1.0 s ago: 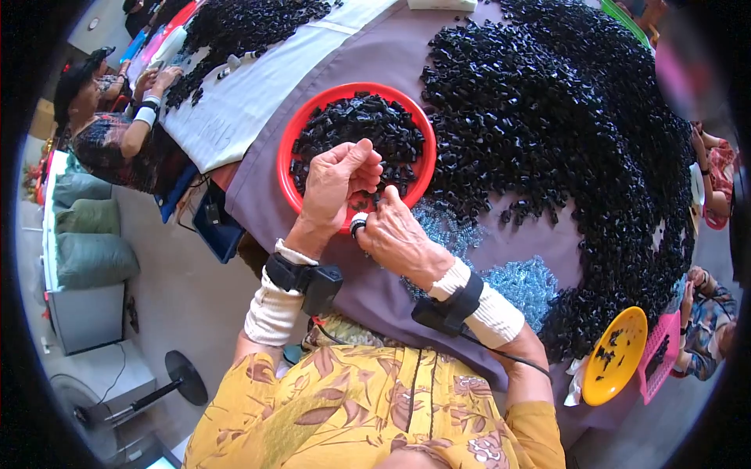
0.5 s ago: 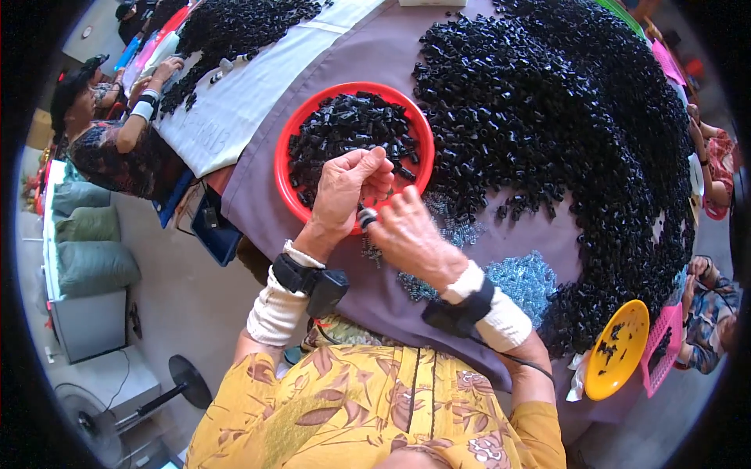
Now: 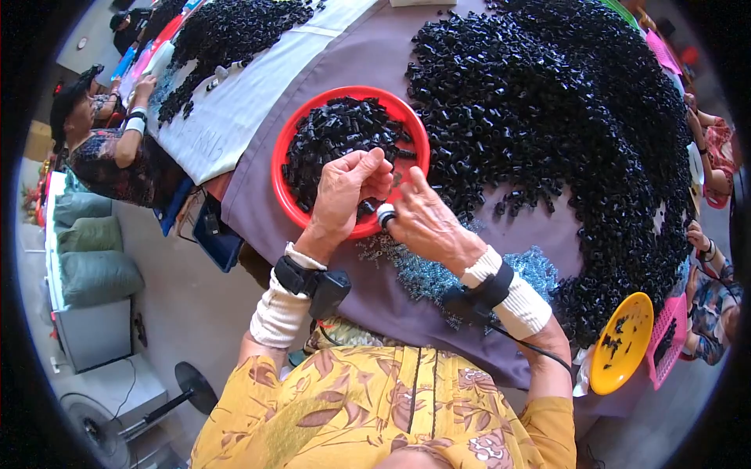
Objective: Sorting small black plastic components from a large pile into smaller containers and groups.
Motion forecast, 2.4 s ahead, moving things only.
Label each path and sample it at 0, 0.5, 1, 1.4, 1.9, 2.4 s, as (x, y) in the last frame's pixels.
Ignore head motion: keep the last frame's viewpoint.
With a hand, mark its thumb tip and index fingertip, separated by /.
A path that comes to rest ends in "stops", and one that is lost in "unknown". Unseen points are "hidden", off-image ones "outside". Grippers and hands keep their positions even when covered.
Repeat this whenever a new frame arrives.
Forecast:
small black plastic component: hidden hidden hidden (512, 210) (502, 212) (474, 230)
left hand: (374, 151)/(384, 168) (393, 147)/(401, 164) (427, 145)/(433, 164) (477, 162)/(480, 176) (467, 159)/(470, 171) (466, 168)/(469, 181)
right hand: (401, 223)/(408, 220) (385, 237)/(394, 238) (452, 237)/(455, 237) (518, 209)/(523, 209) (502, 218)/(510, 214) (480, 235)/(491, 236)

